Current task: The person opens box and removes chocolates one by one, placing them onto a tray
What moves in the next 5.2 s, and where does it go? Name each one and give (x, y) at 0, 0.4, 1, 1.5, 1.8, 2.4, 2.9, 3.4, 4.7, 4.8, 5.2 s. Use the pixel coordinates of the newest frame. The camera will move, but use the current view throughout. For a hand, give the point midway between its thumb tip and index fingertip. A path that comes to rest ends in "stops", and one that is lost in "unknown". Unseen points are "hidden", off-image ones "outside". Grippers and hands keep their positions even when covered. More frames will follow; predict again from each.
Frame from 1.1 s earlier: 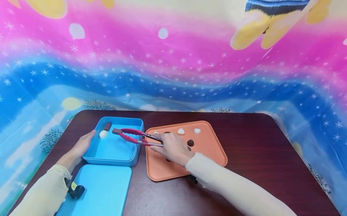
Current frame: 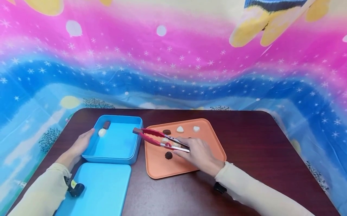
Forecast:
red-tipped metal tongs: (165, 141) (175, 145) (194, 149) (211, 152) (221, 153) (227, 155) (228, 154) (219, 152) (170, 143) (167, 142) (156, 139)
rectangular brown chocolate: (137, 131) (147, 134) (165, 135) (182, 136) (192, 136) (199, 138) stops
right hand: (175, 146) (185, 150) (204, 154) (220, 157) (229, 157) (234, 161) (235, 160) (224, 157) (177, 151) (175, 152) (161, 145)

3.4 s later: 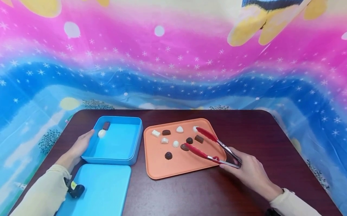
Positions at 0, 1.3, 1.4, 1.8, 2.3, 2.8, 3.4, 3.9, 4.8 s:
red-tipped metal tongs: (219, 152) (170, 143) (167, 142) (156, 140) (144, 137) (135, 136) (124, 137) (121, 137) (120, 137)
right hand: (224, 157) (177, 151) (174, 152) (161, 145) (149, 142) (139, 137) (127, 139) (127, 142) (126, 143)

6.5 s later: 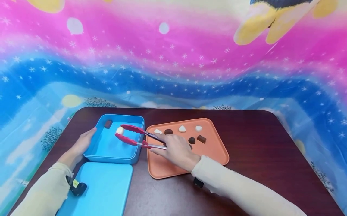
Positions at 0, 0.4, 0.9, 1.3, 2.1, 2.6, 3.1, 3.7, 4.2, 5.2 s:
red-tipped metal tongs: (146, 139) (155, 141) (171, 148) (181, 158) (183, 166) (183, 164) (179, 159) (166, 149) (152, 142) (134, 133)
oval white chocolate: (120, 131) (126, 132) (141, 139) (152, 148) (156, 160) stops
right hand: (152, 143) (161, 144) (177, 153) (188, 162) (191, 172) (190, 168) (184, 162) (170, 153) (160, 150) (136, 133)

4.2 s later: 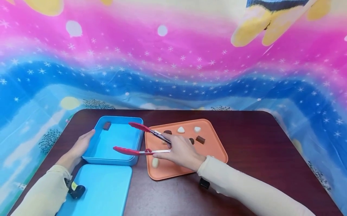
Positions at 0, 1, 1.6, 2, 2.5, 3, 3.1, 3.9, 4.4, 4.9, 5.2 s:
red-tipped metal tongs: (152, 143) (133, 134) (128, 132) (125, 132) (125, 130) (130, 129) (130, 129) (137, 133) (143, 135) (151, 138) (158, 139)
ridged rectangular brown chocolate: (107, 126) (107, 126) (107, 126) (107, 126) (106, 126) (110, 124) (110, 123) (111, 126) (116, 127) (122, 129) (129, 130)
right hand: (159, 151) (135, 135) (131, 134) (129, 133) (130, 133) (136, 132) (137, 132) (144, 137) (149, 138) (158, 142) (166, 144)

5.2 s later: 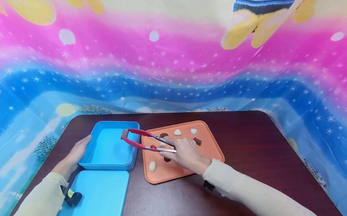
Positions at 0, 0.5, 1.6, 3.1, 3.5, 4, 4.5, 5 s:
red-tipped metal tongs: (154, 142) (168, 146) (204, 156) (229, 162) (229, 164) (232, 159) (233, 157) (235, 154)
ridged rectangular brown chocolate: (125, 134) (137, 136) (172, 144) (198, 150) stops
right hand: (162, 146) (176, 151) (212, 163) (238, 169) (238, 168) (241, 165) (241, 162) (244, 160)

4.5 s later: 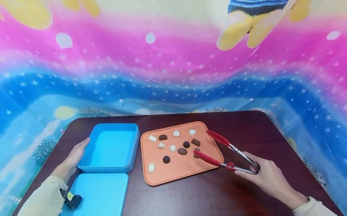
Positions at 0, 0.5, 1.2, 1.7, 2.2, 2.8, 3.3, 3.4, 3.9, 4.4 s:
red-tipped metal tongs: (232, 157) (234, 155) (241, 150) (245, 147) (249, 147) stops
right hand: (240, 162) (243, 160) (248, 156) (252, 153) (256, 153) (257, 155) (256, 154) (256, 154) (257, 155) (255, 163)

